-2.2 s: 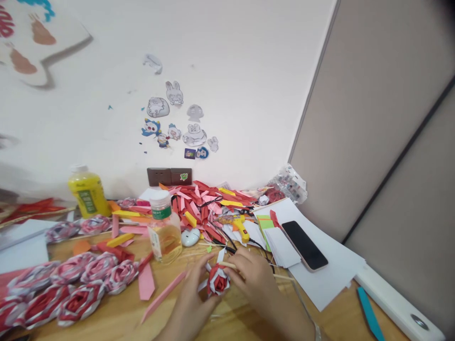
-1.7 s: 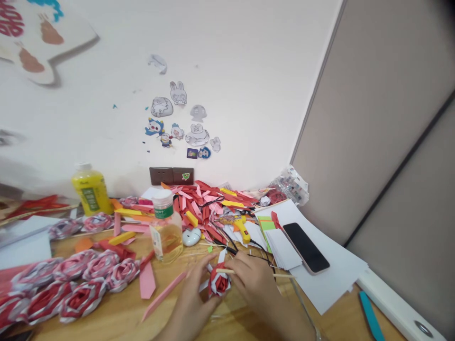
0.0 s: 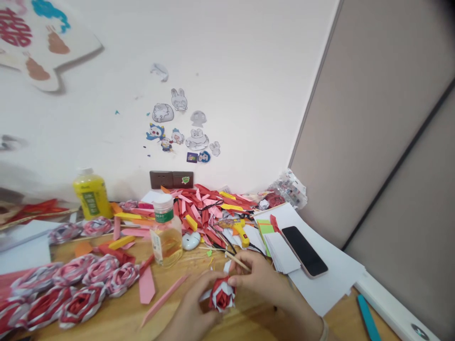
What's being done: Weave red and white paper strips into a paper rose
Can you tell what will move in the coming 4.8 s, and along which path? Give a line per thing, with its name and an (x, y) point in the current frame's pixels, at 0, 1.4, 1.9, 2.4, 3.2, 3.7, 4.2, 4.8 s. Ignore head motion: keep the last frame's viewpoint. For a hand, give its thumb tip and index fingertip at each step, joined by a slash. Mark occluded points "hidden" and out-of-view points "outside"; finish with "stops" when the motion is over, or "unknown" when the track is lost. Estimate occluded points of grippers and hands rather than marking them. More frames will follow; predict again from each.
red and white paper rose: (223, 295) (215, 279) (215, 282) stops
thin wooden stick: (241, 264) (274, 285) (271, 271) (272, 285) (274, 285) (278, 293) (276, 288) (274, 282)
left hand: (222, 307)/(228, 279) (222, 294)/(220, 268) (221, 292)/(219, 266) (220, 292)/(217, 266) (219, 291)/(217, 261) (219, 292)/(217, 262) (218, 290)/(215, 259) (220, 290)/(224, 267)
right hand: (226, 280)/(229, 272) (228, 265)/(222, 268) stops

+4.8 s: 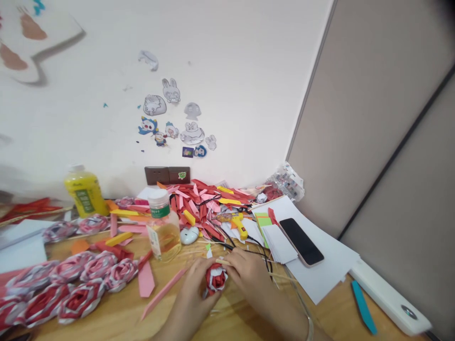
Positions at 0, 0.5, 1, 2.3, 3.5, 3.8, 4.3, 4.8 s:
thin wooden stick: (272, 275) (272, 273) (273, 276) (275, 277) (268, 274) (269, 281) stops
left hand: (219, 284)/(222, 262) (219, 283)/(223, 266) (219, 285)/(223, 264) (222, 294)/(221, 258) (217, 277)/(214, 262) stops
right hand: (224, 261)/(225, 269) (223, 261)/(224, 268) (224, 262)/(227, 264) (227, 258)/(224, 259) (222, 266)/(216, 264) (224, 267)/(216, 267) (223, 265)/(219, 272) (222, 266)/(223, 272)

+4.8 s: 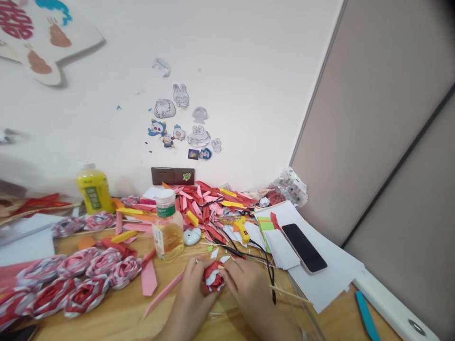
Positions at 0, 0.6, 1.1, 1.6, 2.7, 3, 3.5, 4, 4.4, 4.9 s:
thin wooden stick: (272, 288) (271, 297) (271, 298) (272, 298) (273, 292) stops

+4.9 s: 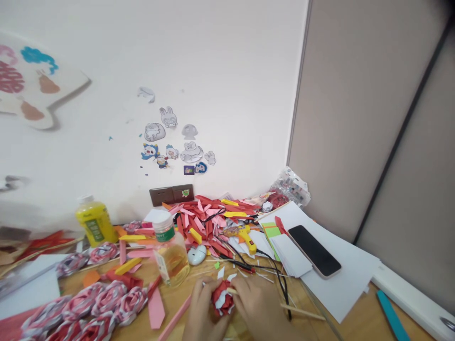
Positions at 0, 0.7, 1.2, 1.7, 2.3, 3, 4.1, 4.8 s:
thin wooden stick: (283, 306) (285, 305) (287, 303) (286, 306) (286, 306) (289, 301) (289, 317) (287, 303)
left hand: (229, 304)/(227, 284) (229, 303)/(227, 283) (229, 303)/(228, 283) (230, 303)/(229, 284) (231, 304)/(229, 284) (233, 307)/(224, 282) (230, 295)/(224, 278) (231, 304)/(226, 271)
right hand: (235, 282)/(234, 290) (235, 282)/(236, 290) (236, 282)/(236, 289) (237, 283)/(237, 293) (236, 284)/(237, 291) (245, 279)/(238, 277) (237, 284)/(231, 283) (239, 275)/(230, 275)

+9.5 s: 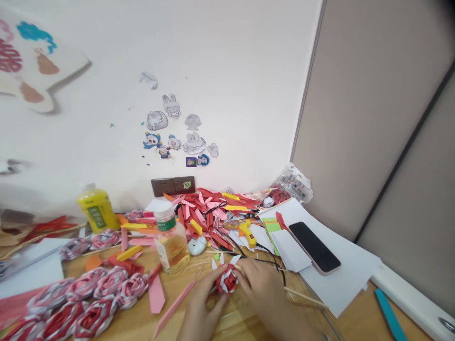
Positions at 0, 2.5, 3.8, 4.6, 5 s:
thin wooden stick: (287, 289) (285, 290) (291, 294) (252, 268) (252, 265)
left hand: (227, 291)/(228, 268) (227, 291)/(228, 270) (228, 293)/(230, 271) (230, 299)/(235, 279) (234, 299)/(234, 277)
right hand: (238, 267)/(239, 277) (240, 271)/(240, 277) (239, 269)/(242, 278) (240, 278)/(244, 275) (239, 275)/(245, 273)

